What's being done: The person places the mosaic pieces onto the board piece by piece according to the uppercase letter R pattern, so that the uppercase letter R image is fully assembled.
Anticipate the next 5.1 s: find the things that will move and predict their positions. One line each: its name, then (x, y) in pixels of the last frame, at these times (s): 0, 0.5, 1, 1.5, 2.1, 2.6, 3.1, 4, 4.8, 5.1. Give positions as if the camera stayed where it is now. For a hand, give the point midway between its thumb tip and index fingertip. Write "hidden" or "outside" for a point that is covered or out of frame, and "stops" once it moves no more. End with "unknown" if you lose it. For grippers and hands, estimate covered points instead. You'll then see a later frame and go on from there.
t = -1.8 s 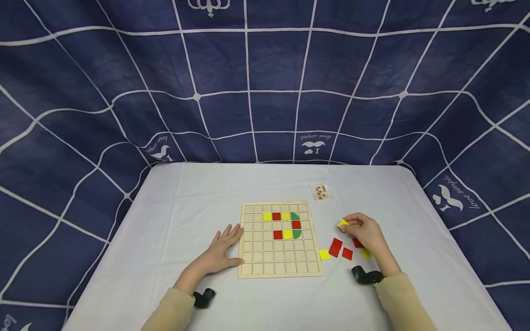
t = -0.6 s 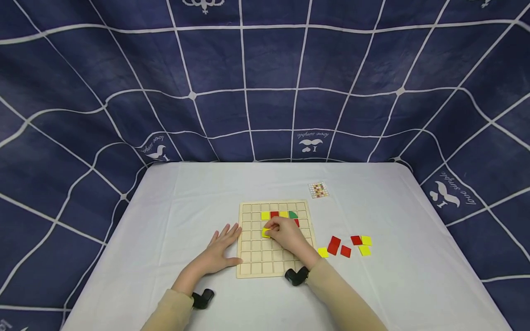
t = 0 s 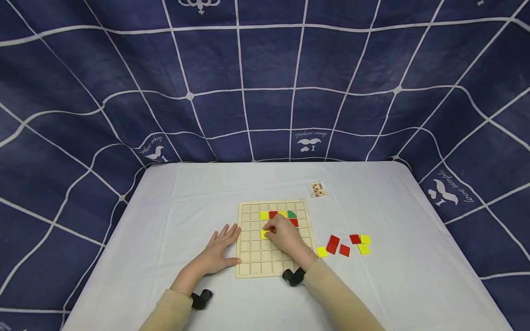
red square mosaic tile: (334, 240) (334, 240) (334, 240) (334, 240) (335, 240) (310, 223) (270, 221) (266, 224) stops
right hand: (260, 236) (277, 231) (322, 230) (333, 245) (332, 245) (305, 227) (267, 222) (262, 227) (278, 223) (308, 226)

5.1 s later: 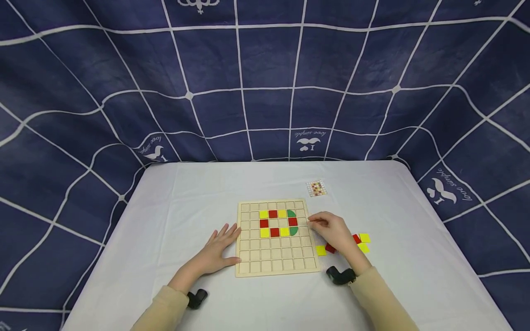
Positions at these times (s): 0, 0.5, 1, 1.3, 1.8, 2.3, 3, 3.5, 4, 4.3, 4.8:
red square mosaic tile: (330, 248) (330, 248) (331, 245) (332, 245) (308, 233) (271, 239) (266, 243) stops
right hand: (307, 225) (321, 242) (326, 250) (326, 250) (302, 240) (267, 245) (261, 245) (264, 245) (297, 238) (313, 244) (319, 252)

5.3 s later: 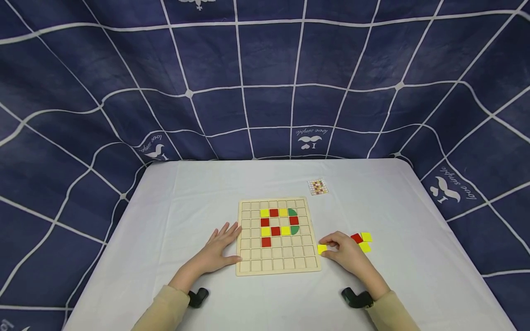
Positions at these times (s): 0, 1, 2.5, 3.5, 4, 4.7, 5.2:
yellow square mosaic tile: (322, 248) (302, 240) (267, 252) stops
red square mosaic tile: (348, 253) (348, 253) (348, 253) (348, 253) (347, 252) (347, 252) (321, 247)
right hand: (320, 252) (300, 245) (264, 256) (332, 245) (344, 258) (342, 257) (317, 253)

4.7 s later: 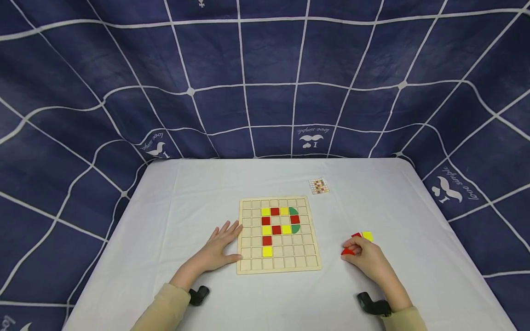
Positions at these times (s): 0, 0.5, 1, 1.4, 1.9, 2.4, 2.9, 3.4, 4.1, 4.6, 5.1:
red square mosaic tile: (348, 251) (322, 246) (287, 254) (268, 260) stops
yellow square mosaic tile: (368, 235) (368, 235) (368, 235) (368, 235) (368, 235) (368, 235) (368, 235) (368, 235) (368, 235) (369, 239) (328, 233)
right hand: (343, 256) (318, 252) (281, 261) (264, 264) (263, 267) (265, 265) (318, 239) (363, 232) (368, 239) (367, 243) (325, 238)

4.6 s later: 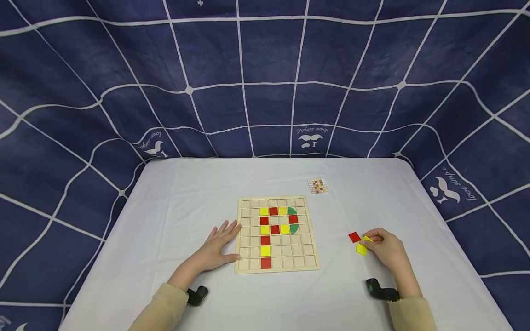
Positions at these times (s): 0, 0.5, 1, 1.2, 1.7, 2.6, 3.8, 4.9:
yellow square mosaic tile: (368, 239) (327, 233) (288, 237) (279, 238) (275, 240) stops
red square mosaic tile: (354, 237) (354, 237) (354, 237) (354, 237) (354, 237) (354, 237) (355, 236) (300, 245)
right hand: (365, 243) (324, 238) (286, 241) (278, 240) (272, 242) (316, 228) (352, 238) (295, 248)

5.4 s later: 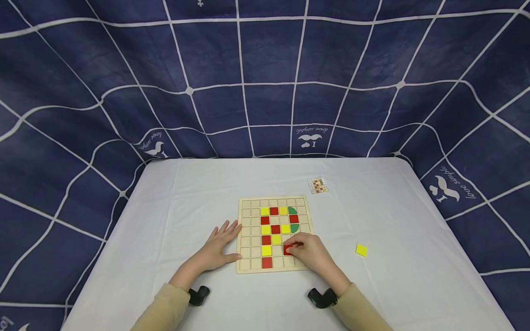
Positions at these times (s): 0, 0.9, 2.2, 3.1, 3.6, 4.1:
yellow square mosaic tile: (361, 250) (361, 250) (361, 249) (327, 243) (302, 257) (299, 260)
right hand: (282, 251) (307, 238) (359, 252) (323, 247) (298, 259) (296, 264)

